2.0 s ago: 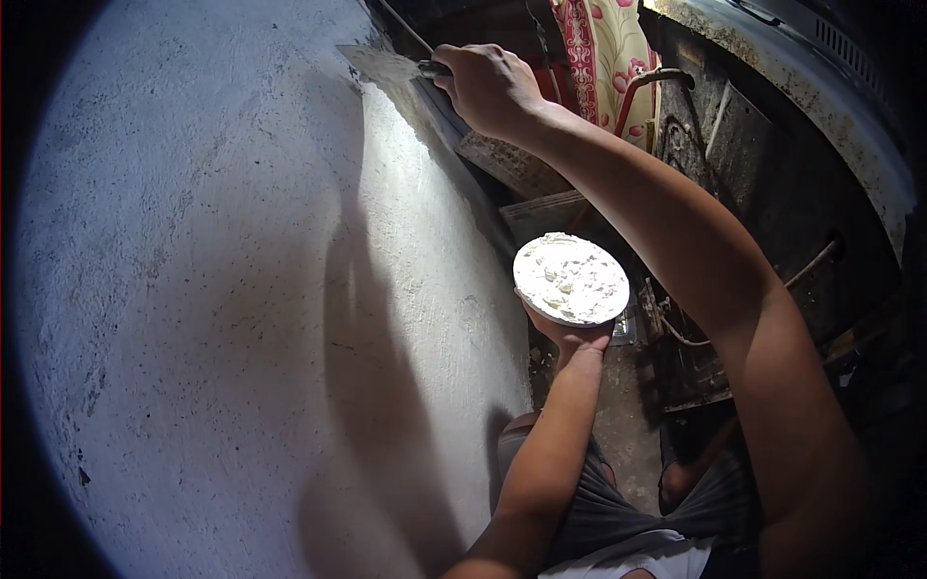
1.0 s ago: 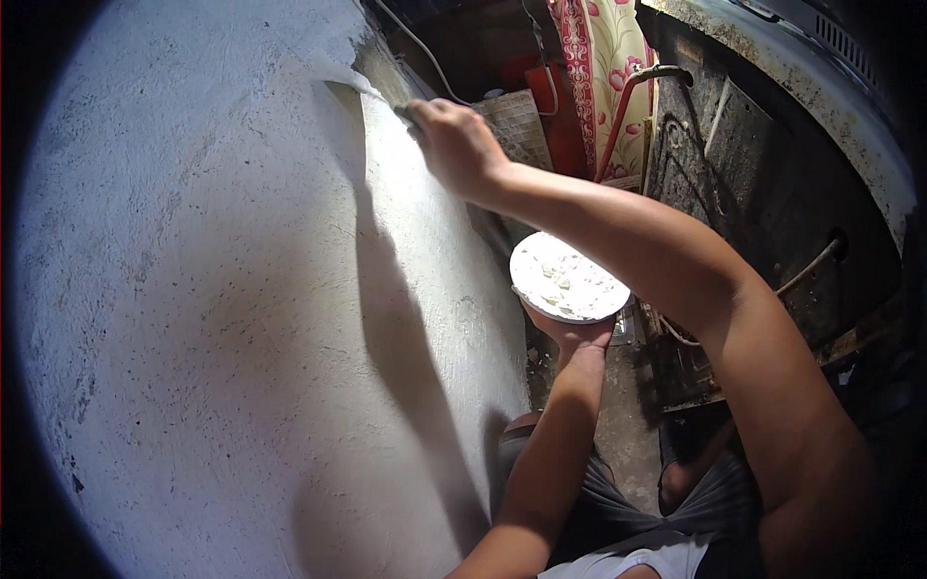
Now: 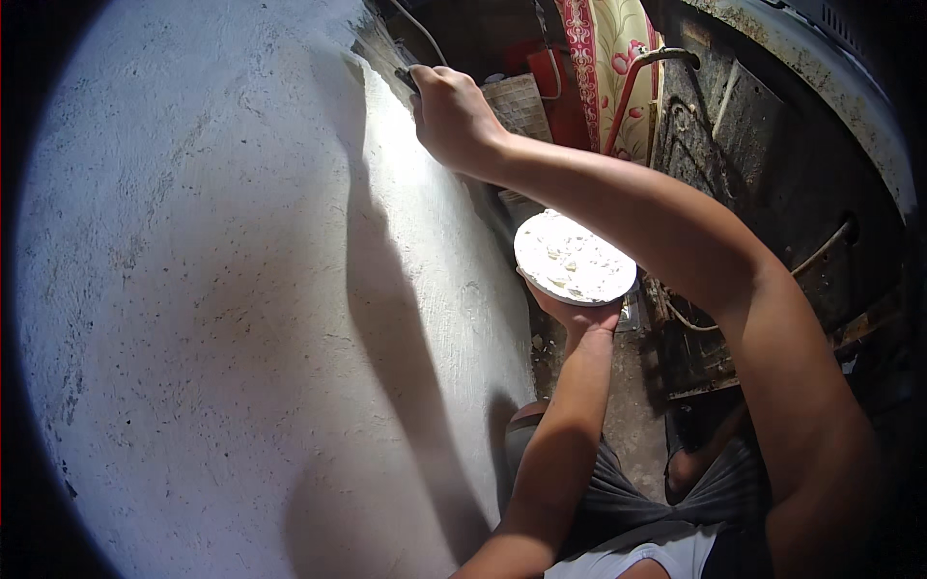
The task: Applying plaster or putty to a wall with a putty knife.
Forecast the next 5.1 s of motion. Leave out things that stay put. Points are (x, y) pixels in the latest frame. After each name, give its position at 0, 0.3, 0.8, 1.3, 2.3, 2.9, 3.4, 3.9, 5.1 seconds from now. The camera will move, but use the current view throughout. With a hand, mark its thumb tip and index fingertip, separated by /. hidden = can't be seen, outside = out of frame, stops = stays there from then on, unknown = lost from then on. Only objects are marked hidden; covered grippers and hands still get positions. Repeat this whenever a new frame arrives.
metal putty knife with dark handle: (394, 64) (374, 78) (393, 71) (389, 111) (430, 111) (376, 64) (420, 54) (432, 115) (441, 134)
right hand: (418, 97)/(416, 88) (406, 117)/(409, 113) (433, 99)/(422, 81) (437, 149)/(426, 124) (483, 130)/(458, 115) (408, 100)/(407, 102) (454, 79)/(449, 80) (463, 127)/(456, 121) (480, 153)/(465, 131)

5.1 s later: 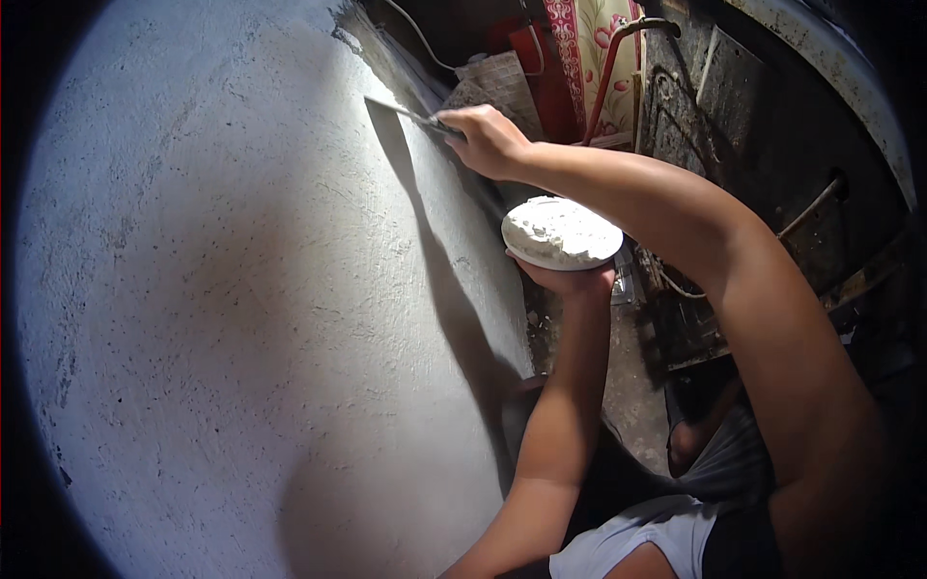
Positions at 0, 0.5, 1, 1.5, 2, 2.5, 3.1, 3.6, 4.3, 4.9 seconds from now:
metal putty knife with dark handle: (416, 117) (429, 117) (427, 147) (387, 63) (415, 93) (600, 183) (674, 240) (674, 242) (660, 247) (657, 252)
round tub of white putty: (562, 233) (562, 236) (575, 231) (561, 234) (562, 233) (521, 247) (541, 256) (577, 265) (564, 267) (574, 269)
left hand: (510, 251)/(542, 199) (510, 254)/(546, 206) (523, 246)/(550, 204) (510, 255)/(534, 210) (510, 253)/(537, 207) (475, 265)/(500, 220) (498, 273)/(523, 227) (537, 271)/(564, 234) (511, 276)/(546, 235) (524, 280)/(556, 238)
right hand: (455, 133)/(439, 113) (452, 130)/(452, 110) (475, 154)/(459, 152) (413, 81)/(415, 73) (445, 119)/(451, 123) (645, 218)/(616, 224) (689, 295)/(689, 273) (687, 292)/(688, 260) (688, 296)/(680, 265) (684, 297)/(678, 272)

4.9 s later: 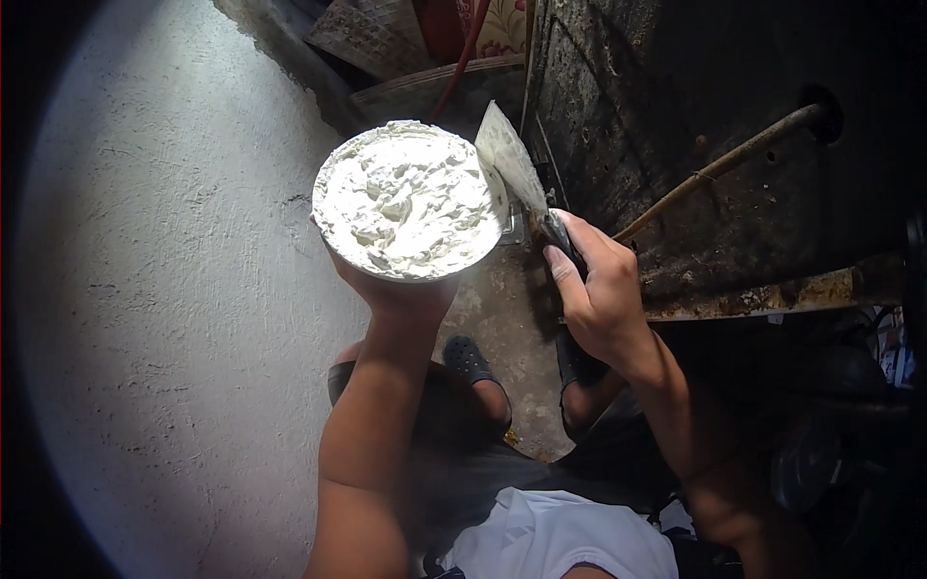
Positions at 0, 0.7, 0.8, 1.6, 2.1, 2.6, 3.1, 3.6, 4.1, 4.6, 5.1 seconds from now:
metal putty knife with dark handle: (526, 185) (527, 190) (526, 194) (523, 238) (541, 186) (546, 184) (538, 196) (515, 227) (545, 187) (542, 186) (550, 179)
round tub of white putty: (410, 201) (413, 203) (413, 202) (411, 202) (388, 199) (394, 200) (396, 202) (397, 202) (398, 201) (413, 203) (418, 203)
left hand: (342, 216)/(390, 162) (323, 220)/(383, 161) (323, 221)/(385, 160) (331, 216)/(390, 163) (311, 213)/(365, 159) (309, 216)/(374, 156) (312, 216)/(377, 159) (317, 224)/(378, 162) (314, 224)/(373, 163) (337, 219)/(383, 163) (324, 220)/(386, 159)
right hand: (560, 248)/(555, 214) (560, 249)/(556, 223) (558, 250)/(555, 227) (545, 263)/(549, 260) (566, 231)/(556, 228) (571, 230)/(565, 221) (564, 236)/(560, 224) (539, 260)/(543, 259) (569, 229)/(564, 223) (570, 230)/(566, 222) (578, 228)/(576, 215)

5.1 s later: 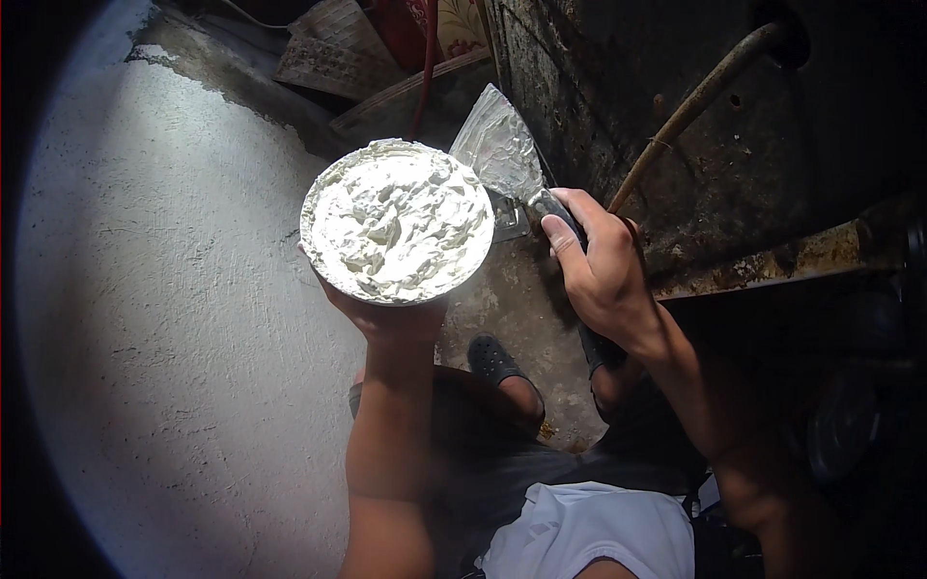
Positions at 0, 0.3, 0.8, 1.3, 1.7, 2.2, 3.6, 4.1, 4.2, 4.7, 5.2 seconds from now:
metal putty knife with dark handle: (519, 174) (513, 187) (510, 201) (508, 229) (520, 243) (512, 185) (540, 165) (518, 187) (503, 202) stops
round tub of white putty: (397, 223) (399, 226) (405, 227) (407, 231) (413, 225) (298, 233) (362, 223) (344, 217) (318, 225) (337, 222) (349, 223)
left hand: (310, 257)/(359, 186) (432, 274)/(333, 232) (360, 266)/(339, 210) (362, 291)/(334, 225) (342, 264)/(378, 197) (261, 248)/(277, 182) (302, 243)/(362, 178) (264, 267)/(305, 188) (248, 276)/(282, 195) (261, 270)/(303, 186) (279, 261)/(320, 186)
right hand: (556, 218)/(554, 205) (545, 226)/(546, 210) (540, 237)/(547, 240) (530, 258)/(541, 260) (538, 261)/(552, 265) (553, 231)/(546, 223) (572, 226)/(576, 196) (568, 228)/(556, 215) (554, 239)/(540, 237) (553, 237)/(541, 231) (545, 243)/(527, 240)

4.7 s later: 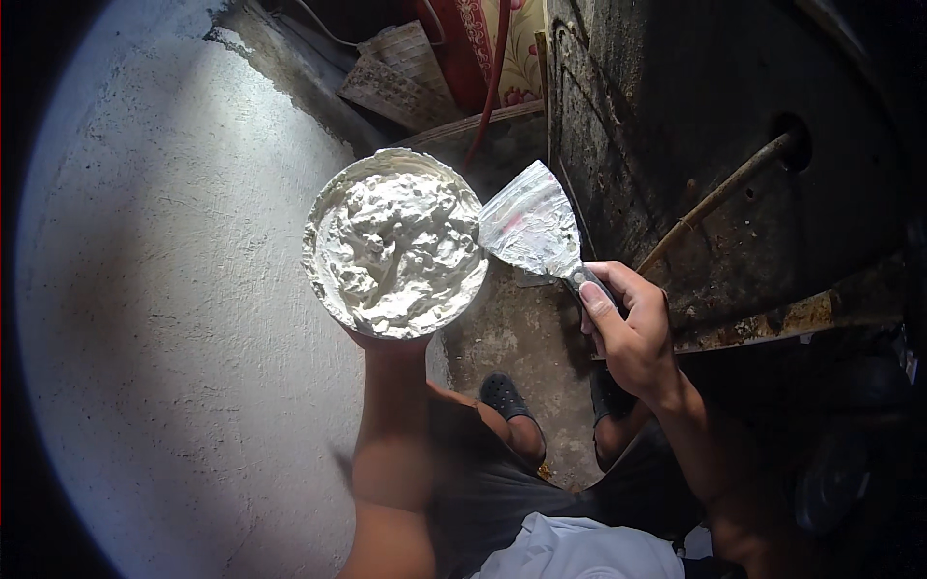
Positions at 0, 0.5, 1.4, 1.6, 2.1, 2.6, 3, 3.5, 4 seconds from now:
metal putty knife with dark handle: (553, 250) (548, 253) (530, 266) (499, 197) (270, 27) (250, 33) (236, 48) (261, 54) (260, 18)
round tub of white putty: (395, 245) (407, 247) (435, 245) (465, 234) (469, 204) (446, 211) (457, 214) (466, 202) (463, 206)
left hand: (315, 273)/(369, 205) (334, 269)/(386, 208) (375, 265)/(436, 202) (394, 252)/(444, 199) (400, 232)/(456, 178) (379, 244)/(425, 186) (399, 233)/(452, 188) (401, 225)/(451, 175) (396, 241)/(443, 182)
right hand: (588, 288)/(577, 281) (581, 292)/(565, 288) (579, 297)/(553, 296) (550, 225)/(510, 240) (294, 26)/(305, 36) (262, 37)/(273, 30) (258, 64)/(262, 47) (282, 66)/(282, 48) (275, 28)/(281, 24)

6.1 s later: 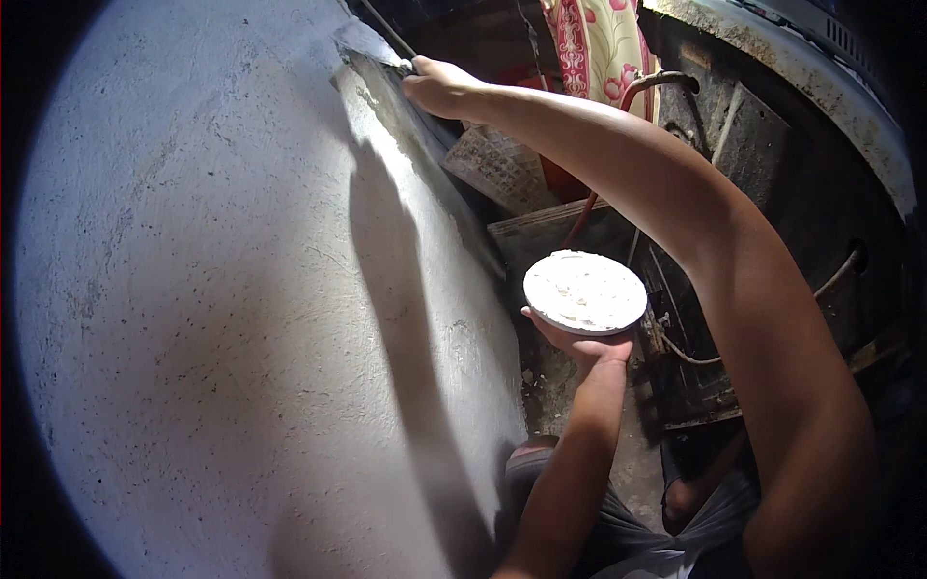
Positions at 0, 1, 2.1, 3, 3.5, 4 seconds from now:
metal putty knife with dark handle: (387, 55) (437, 129) (376, 104) (594, 226) (669, 304) (674, 313)
round tub of white putty: (584, 294) (594, 292) (589, 287) (573, 302) (550, 315) (499, 319)
left hand: (521, 317)/(557, 268) (537, 307)/(576, 259) (532, 311)/(568, 265) (512, 322)/(548, 267) (484, 346)/(530, 284) (457, 343)/(477, 288)
right hand: (409, 86)/(412, 77) (499, 152)/(494, 153) (408, 155)/(412, 154) (640, 276)/(626, 257) (700, 344)/(692, 327) (696, 349)/(681, 342)

